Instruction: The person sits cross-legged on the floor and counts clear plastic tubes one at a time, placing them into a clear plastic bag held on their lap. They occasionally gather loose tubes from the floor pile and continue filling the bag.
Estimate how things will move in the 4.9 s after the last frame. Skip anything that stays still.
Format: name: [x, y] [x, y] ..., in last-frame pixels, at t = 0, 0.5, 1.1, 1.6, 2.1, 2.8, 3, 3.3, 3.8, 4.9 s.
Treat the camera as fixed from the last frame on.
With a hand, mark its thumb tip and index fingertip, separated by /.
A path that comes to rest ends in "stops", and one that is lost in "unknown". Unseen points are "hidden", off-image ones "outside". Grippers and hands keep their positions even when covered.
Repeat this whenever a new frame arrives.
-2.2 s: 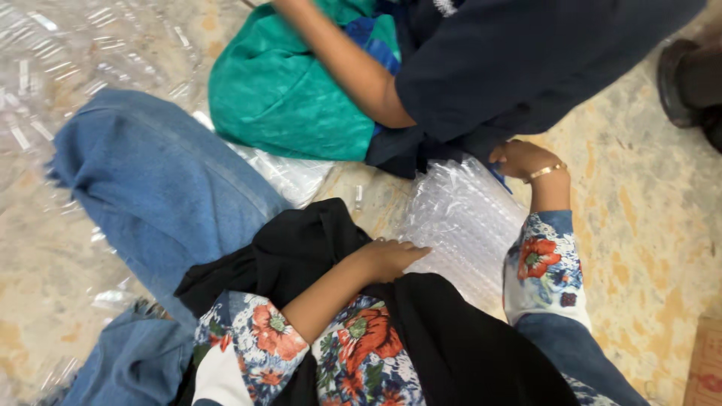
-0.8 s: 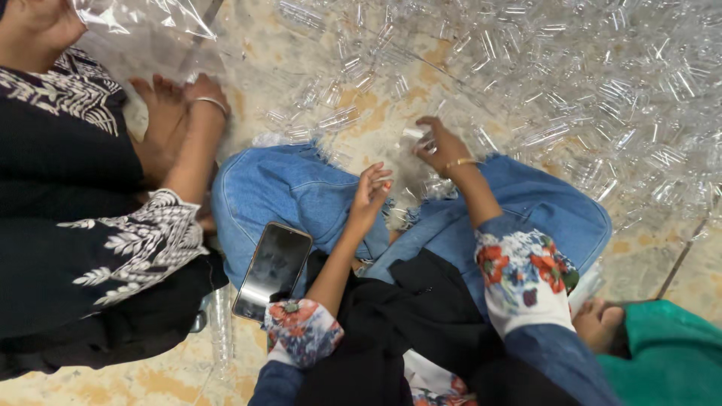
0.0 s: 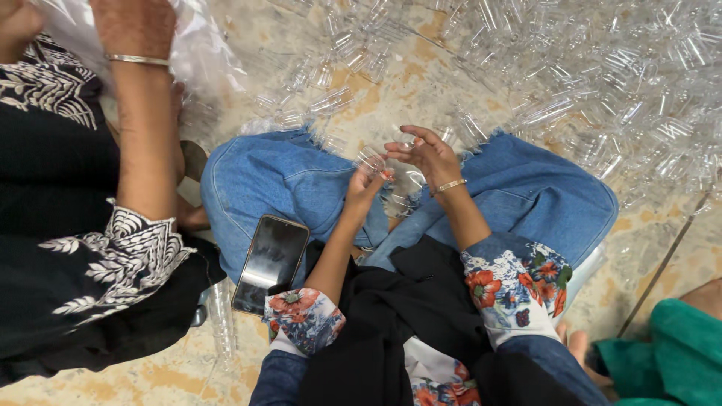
long stack of clear plastic tubes: [372, 166] [385, 176] [389, 173] [392, 177] [391, 186] [381, 183] [386, 181] [385, 186] [391, 191] [387, 198]
clear plastic tube: hidden [424, 134] [411, 148] [398, 169] hidden hidden hidden hidden hidden hidden
clear plastic tube: hidden hidden hidden hidden hidden [408, 144] [404, 148] [399, 146] [400, 164] hidden
left hand: [391, 166]/[391, 149] [408, 179]/[395, 169] [412, 175]/[391, 167] [404, 184]/[390, 151] [403, 185]/[399, 144] [376, 153]/[391, 144] [378, 156]/[392, 145] [380, 157]/[396, 149] [385, 156]/[400, 153] [386, 160]/[400, 158]
right hand: [412, 131]/[396, 119] [417, 135]/[458, 93] [384, 166]/[405, 106] [373, 177]/[375, 127] [378, 185]/[378, 151] [399, 156]/[413, 119] [394, 160]/[412, 142] [389, 160]/[391, 117] [378, 168]/[373, 141] [368, 117]/[385, 98]

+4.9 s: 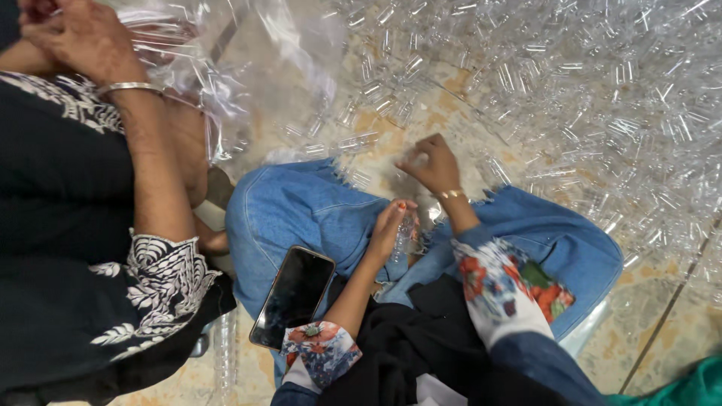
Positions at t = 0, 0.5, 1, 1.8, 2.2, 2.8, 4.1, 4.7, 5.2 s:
long stack of clear plastic tubes: [403, 237] [403, 236] [411, 247] [448, 255] [439, 263] [434, 260] [441, 259] [440, 287] [443, 264]
clear plastic tube: hidden hidden [395, 154] [466, 243] hidden hidden hidden hidden hidden
left hand: [404, 201]/[416, 199] [403, 203]/[421, 204] [425, 220]/[443, 214] [435, 250]/[444, 233] [432, 248]/[448, 223] [440, 254]/[448, 214] [444, 262]/[455, 244] [442, 293]/[449, 266] [440, 275]/[456, 240]
right hand: [391, 160]/[408, 143] [412, 181]/[402, 176] [386, 160]/[389, 136] [455, 268]/[452, 227] [451, 271]/[451, 231] [434, 278]/[439, 234] [516, 231]/[498, 230] [462, 219]/[463, 189] [483, 241]/[493, 211]

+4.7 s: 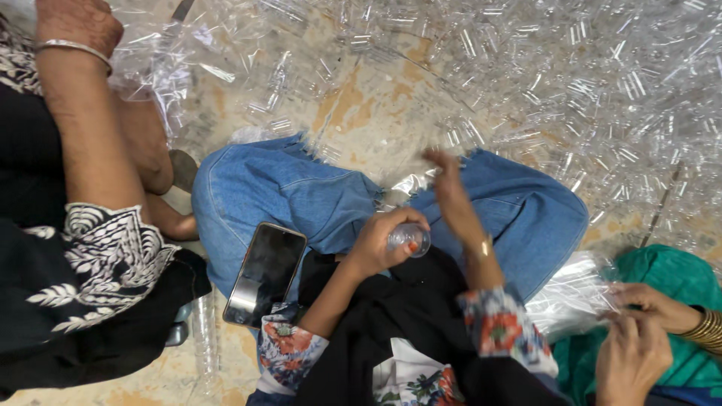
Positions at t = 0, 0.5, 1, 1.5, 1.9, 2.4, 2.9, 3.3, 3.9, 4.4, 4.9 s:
long stack of clear plastic tubes: [406, 239] [399, 213] [402, 217] [411, 216] [431, 233] [354, 215] [376, 187] [425, 116] [444, 109] stops
clear plastic bag: [411, 184] [411, 184] [411, 184] [411, 184] [411, 184] [411, 184] [411, 184] [411, 184] [405, 197] [405, 214] [438, 213]
clear plastic tube: hidden hidden [453, 138] [459, 188] [444, 240] hidden hidden hidden hidden hidden hidden
left hand: [411, 248]/[420, 226] [407, 230]/[424, 199] [401, 232]/[419, 207] [409, 244]/[424, 205] [422, 255]/[429, 208] [322, 212]/[320, 197] [398, 221]/[352, 150] [391, 177]/[379, 151] [392, 190]/[394, 186] [372, 232]/[379, 228] [354, 180]/[345, 189]
right hand: [429, 179]/[429, 151] [446, 194]/[454, 165] [431, 139]/[451, 111] [464, 216]/[472, 175] [433, 265]/[427, 206] [357, 252]/[359, 219] [377, 197]/[383, 168] [397, 139]/[414, 120] [402, 184]/[414, 177] [422, 197]/[427, 167] [503, 174]/[489, 186]

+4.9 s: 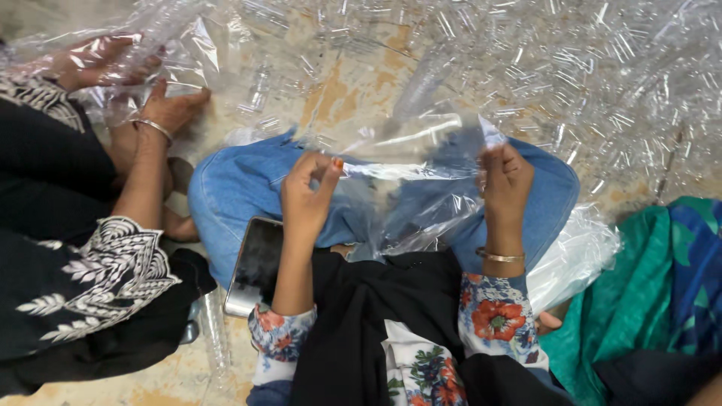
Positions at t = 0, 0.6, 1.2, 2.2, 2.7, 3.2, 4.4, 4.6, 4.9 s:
clear plastic bag: [408, 175] [429, 161] [397, 183] [392, 177] [374, 215] [360, 159] [331, 160] [326, 146] [333, 128]
left hand: [340, 162]/[334, 173] [348, 143]/[335, 130] [448, 269]/[431, 230] [332, 231]/[337, 203] [475, 337]/[520, 283] [366, 238]/[360, 208] [296, 211]/[306, 171] [288, 192]/[299, 152] [330, 203]/[350, 169]
right hand: [493, 147]/[481, 161] [519, 165]/[506, 178] [433, 265]/[430, 259] [452, 218]/[465, 212] [374, 237]/[355, 215] [379, 205]/[367, 171] [379, 228]/[364, 215] [418, 160]/[440, 134] [388, 111]/[416, 95]

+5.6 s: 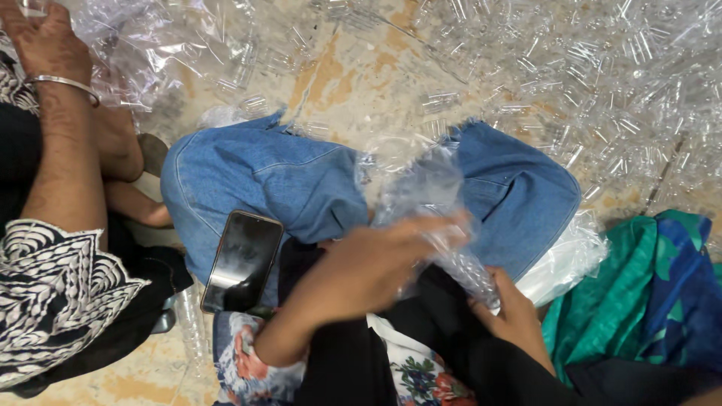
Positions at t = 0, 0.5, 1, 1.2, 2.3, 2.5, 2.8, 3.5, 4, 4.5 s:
long stack of clear plastic tubes: [457, 259] [380, 226] [386, 228] [388, 223] [389, 206] [386, 206] [376, 204] [368, 175] stops
clear plastic bag: [415, 203] [407, 229] [432, 235] [430, 230] [411, 217] [415, 214] [411, 214] [417, 210] [419, 219] [414, 182]
left hand: [400, 268]/[455, 241] [489, 335]/[519, 303] [485, 325]/[519, 291] [488, 331]/[502, 312] [460, 325]/[494, 305] [460, 320]/[488, 302] [453, 325]/[492, 298] [486, 334]/[489, 307] [468, 287]/[474, 256] [433, 265]/[440, 235]
right hand: [474, 299]/[480, 268] [428, 277]/[441, 238] [402, 260]/[398, 216] [400, 240]/[388, 202] [411, 227]/[409, 194] [418, 259]/[410, 206] [397, 261]/[399, 192] [411, 301]/[399, 263] outside [419, 20]/outside

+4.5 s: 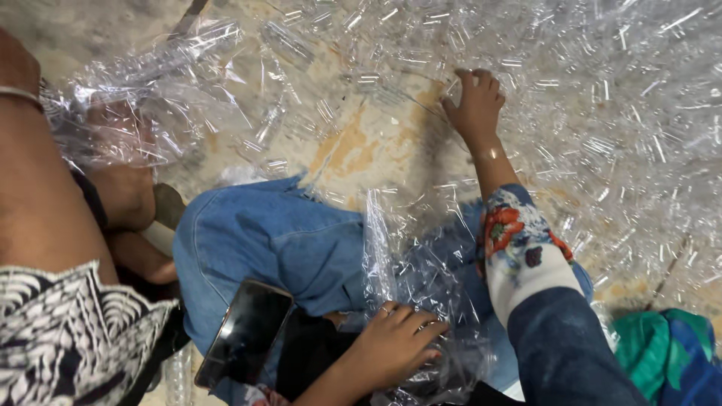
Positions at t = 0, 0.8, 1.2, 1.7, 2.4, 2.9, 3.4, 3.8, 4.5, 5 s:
clear plastic bag: [426, 293] [426, 333] stops
short stack of clear plastic tubes: hidden hidden hidden [473, 234] [437, 344] [435, 346] [442, 327] [441, 335] [415, 342] [389, 319]
left hand: [435, 359]/[444, 327] [407, 302]/[400, 270] [386, 293]/[384, 267] [403, 321]/[399, 283] [435, 385]/[427, 333] [428, 376]/[422, 326] [412, 360]/[417, 339] [398, 351]/[401, 346] [386, 313]/[366, 251] [383, 321]/[406, 295]
right hand: [437, 100]/[454, 65] [459, 194]/[463, 162] [484, 176]/[480, 166] [488, 242]/[525, 197] [445, 363]/[460, 346] [446, 358]/[459, 308] [468, 338]/[463, 287] [455, 350]/[471, 305] [424, 366]/[437, 329] [474, 260]/[479, 235]

